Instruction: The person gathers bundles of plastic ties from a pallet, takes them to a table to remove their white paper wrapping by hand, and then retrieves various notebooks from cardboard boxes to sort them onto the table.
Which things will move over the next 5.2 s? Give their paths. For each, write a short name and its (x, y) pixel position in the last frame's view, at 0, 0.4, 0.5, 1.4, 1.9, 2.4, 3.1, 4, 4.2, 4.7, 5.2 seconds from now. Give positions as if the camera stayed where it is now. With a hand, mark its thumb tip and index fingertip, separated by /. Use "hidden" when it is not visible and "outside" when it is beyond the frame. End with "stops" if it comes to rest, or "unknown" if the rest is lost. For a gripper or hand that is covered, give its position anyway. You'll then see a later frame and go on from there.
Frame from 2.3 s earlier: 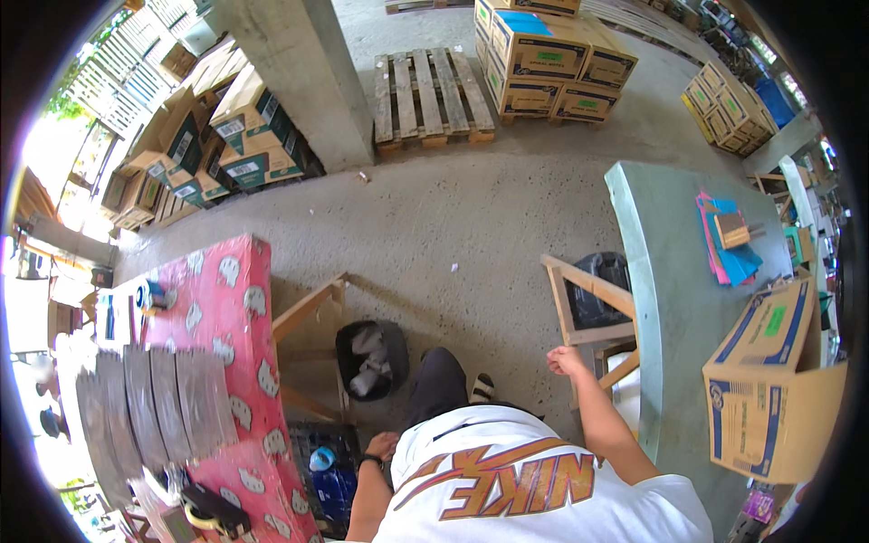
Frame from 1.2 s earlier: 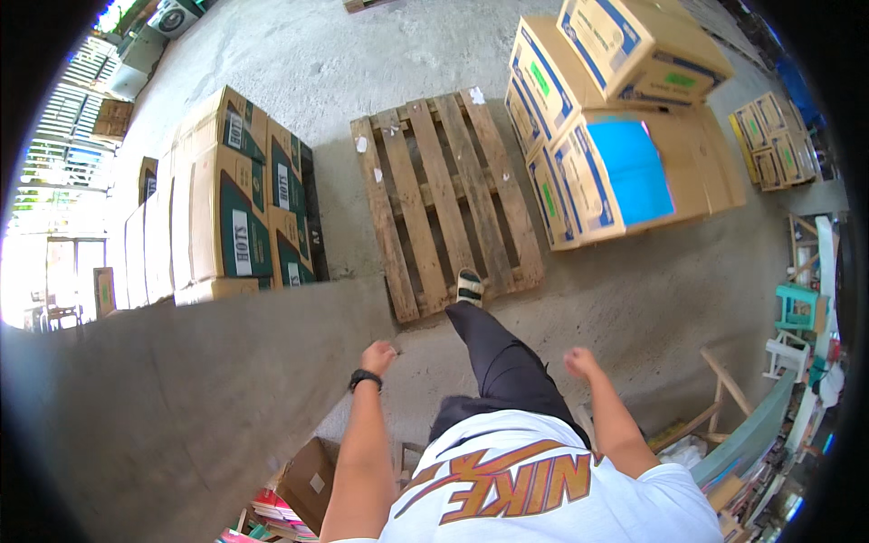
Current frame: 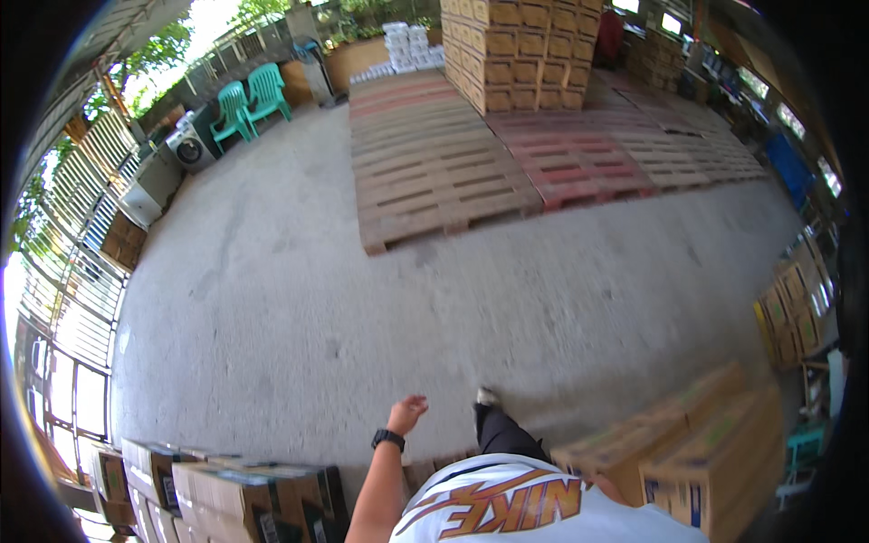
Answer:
left hand: (427, 406)/(423, 399) (352, 312)/(357, 323) (358, 257)/(359, 267) (381, 83)/(383, 86) (387, 60)/(386, 63) (394, 48)/(394, 50) (395, 34)/(395, 36) (395, 32)/(395, 34) (392, 29)/(392, 31) (395, 29)/(394, 30) (404, 23)/(399, 24)
right hand: (586, 481)/(586, 487) (488, 161)/(489, 162) (465, 134)/(465, 135) (434, 49)/(435, 50) (439, 52)/(441, 53) (441, 47)/(442, 47) (431, 35)/(431, 36) (412, 24)/(413, 25) stops

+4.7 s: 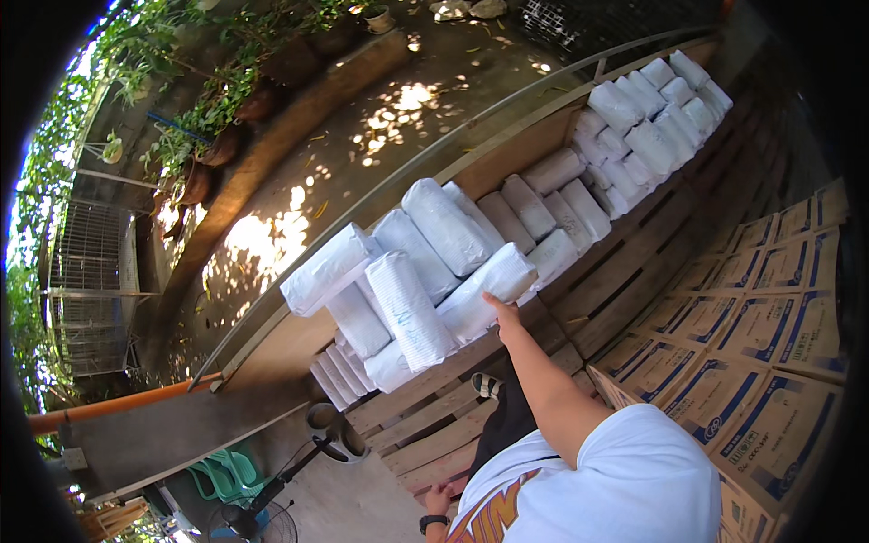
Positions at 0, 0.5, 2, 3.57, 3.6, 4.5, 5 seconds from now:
white paper-wrapped bundle: (486, 292) (505, 284) (493, 293) (555, 268) (560, 269) (587, 210) (587, 210)
white paper-wrapped bundle: (410, 310) (406, 305) (400, 277) (370, 296) stops
white paper-wrapped bundle: (395, 365) (395, 365) (395, 365) (395, 365) (395, 365) (384, 347) (403, 341)
white paper-wrapped bundle of black ties: (554, 171) (554, 171) (554, 171) (554, 171) (554, 171) (546, 170) (572, 176)
left hand: (453, 485)/(450, 483) (424, 318)/(384, 315) (393, 313)/(367, 273) (413, 213)/(404, 183) (423, 198)/(414, 170) (488, 211)/(477, 223) (486, 196)/(473, 213)
right hand: (485, 294)/(499, 290) (523, 281)/(520, 279) (491, 296)/(508, 297) (559, 229)/(571, 235) (563, 228)/(573, 232) (542, 160)/(552, 174) (583, 162)/(574, 169)

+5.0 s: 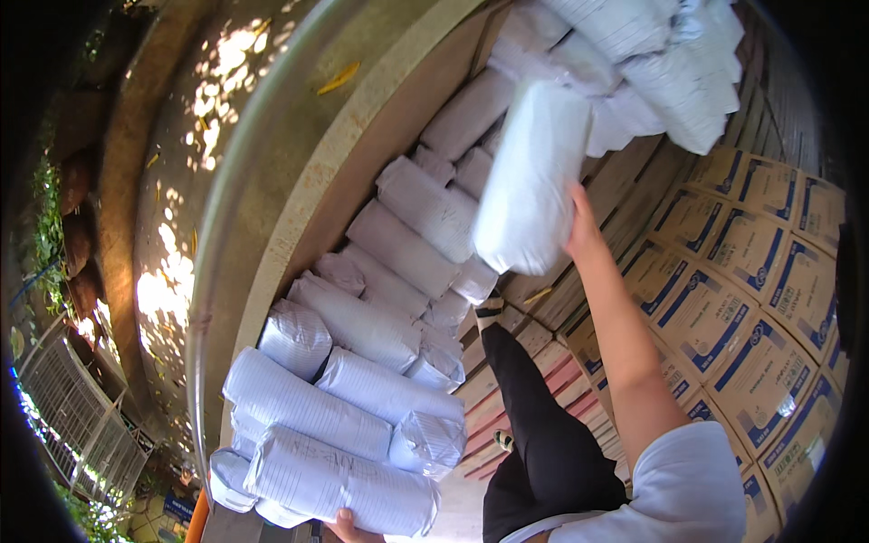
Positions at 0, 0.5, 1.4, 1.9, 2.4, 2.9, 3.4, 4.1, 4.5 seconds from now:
white paper-wrapped bundle: (342, 482) (341, 406) (269, 506) outside outside outside (575, 538) (601, 534) (617, 527)
white paper-wrapped bundle of black ties: (532, 176) outside outside outside outside outside outside outside outside
left hand: (342, 513)/(336, 482) outside outside unknown
right hand: (572, 178)/(540, 175) outside unknown

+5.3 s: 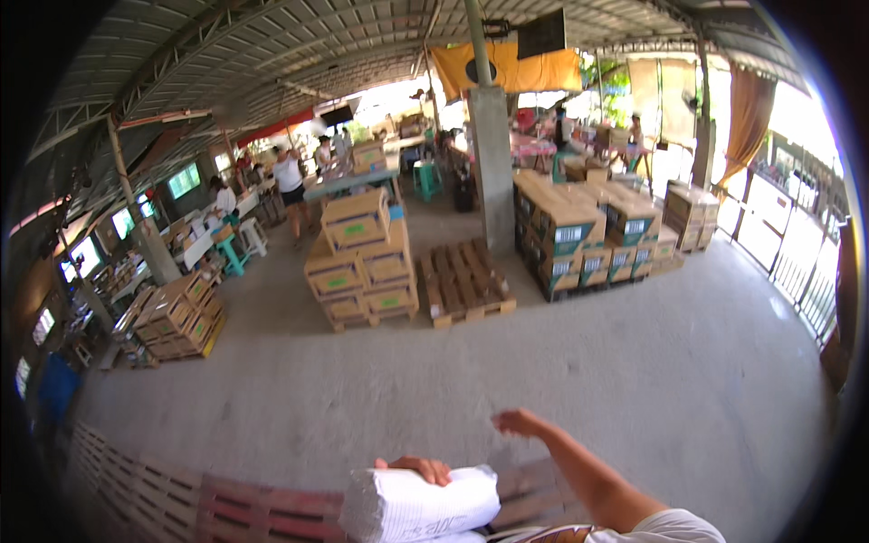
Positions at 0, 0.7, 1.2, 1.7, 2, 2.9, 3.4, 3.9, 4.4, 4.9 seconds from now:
white paper-wrapped bundle: (424, 502) (393, 258) (403, 209) (401, 170) (405, 158) (397, 154) (399, 154) (417, 153) (440, 163) (452, 174)
white paper-wrapped bundle of black ties: (448, 539) (383, 278) (395, 214) (393, 173) (400, 161) (400, 159) (400, 158) (406, 154) (415, 153) (419, 160)
left hand: (371, 463)/(429, 490) (380, 251)/(395, 260) (401, 203)/(408, 207) (400, 166)/(405, 169) (403, 156)/(408, 159) (391, 155)/(397, 157) (395, 155)/(400, 156) (412, 150)/(417, 152) (411, 151)/(415, 153) (420, 160)/(423, 162)
right hand: (495, 423)/(491, 422) (560, 387)/(560, 389) (417, 225)/(416, 226) (489, 245)/(489, 245) (474, 228)/(475, 229) (450, 205)/(450, 205) (413, 166)/(414, 165) (418, 156)/(422, 154) (441, 160)/(440, 163) (452, 172)/(454, 173)

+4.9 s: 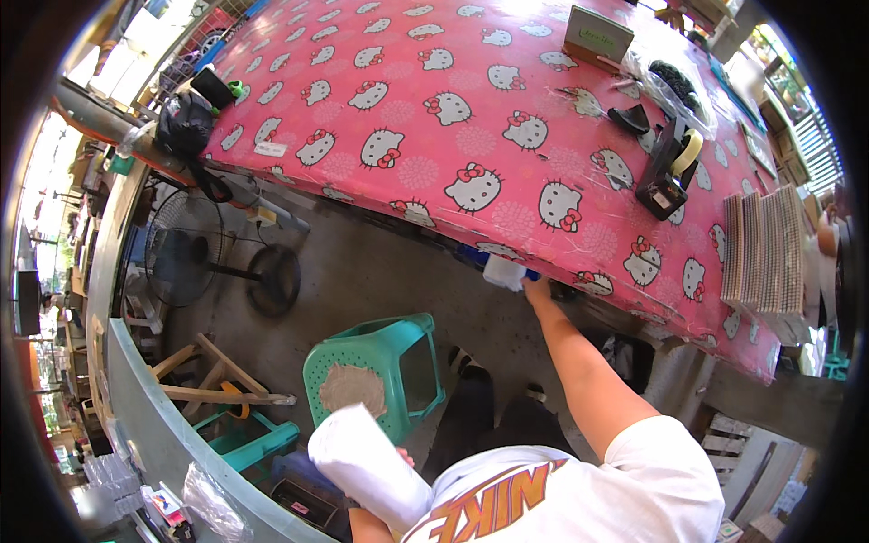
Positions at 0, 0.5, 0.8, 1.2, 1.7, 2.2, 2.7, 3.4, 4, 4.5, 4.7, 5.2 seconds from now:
white paper-wrapped bundle: (505, 273) (533, 268) hidden hidden hidden hidden hidden hidden hidden hidden hidden hidden
white paper-wrapped bundle of black ties: (369, 468) (410, 319) (583, 228) (596, 135) (591, 122) (581, 121) (580, 129) (593, 113) (585, 145) (577, 132) (574, 134) (564, 136)
blue-handled cutting pliers: hidden hidden hidden (709, 113) (689, 132) (684, 89) (616, 77) (655, 215) (648, 220) stops
left hand: (359, 453)/(391, 447) (369, 329)/(406, 309) (570, 238)/(556, 216) (602, 135)/(579, 130) (592, 113)/(572, 114) (586, 79)/(557, 79) (585, 78)/(570, 79) (614, 104)/(586, 63) (606, 134)/(575, 91) (596, 130)/(563, 89) unknown
right hand: (519, 278)/(533, 275) (501, 346)/(493, 321) (594, 285)/(604, 228) (728, 173)/(721, 168) (692, 147)/(697, 150) (678, 95)/(670, 105) (604, 83)/(610, 92) (645, 202)/(640, 205) (610, 132)/(620, 152) (604, 117)/(617, 126) (606, 120)/(614, 128) (629, 130)/(623, 140)

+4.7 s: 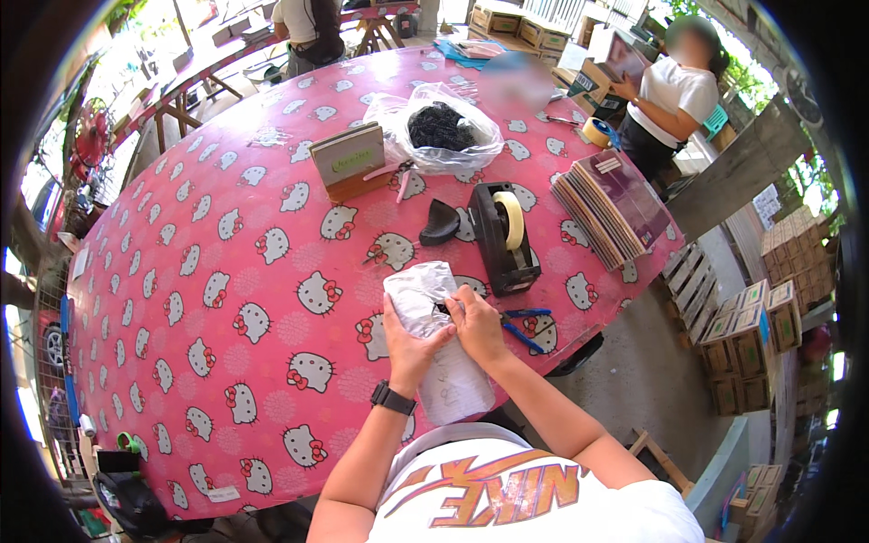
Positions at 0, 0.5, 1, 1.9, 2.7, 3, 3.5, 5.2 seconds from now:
white paper-wrapped bundle of black ties: (437, 343) (429, 349) (445, 337) (423, 360) (432, 357) (431, 370) (440, 357) (461, 347)
blue-handled cutting pliers: (523, 327) (523, 327) (523, 327) (523, 327) (523, 327) (523, 327) (523, 327) (510, 284)
right hand: (450, 300)/(460, 297) (470, 277)/(467, 283) (467, 305)/(467, 293) (438, 313)/(457, 287) (479, 256)/(488, 241) (476, 279)/(472, 266) (484, 336)/(484, 307) (518, 327)/(514, 318)

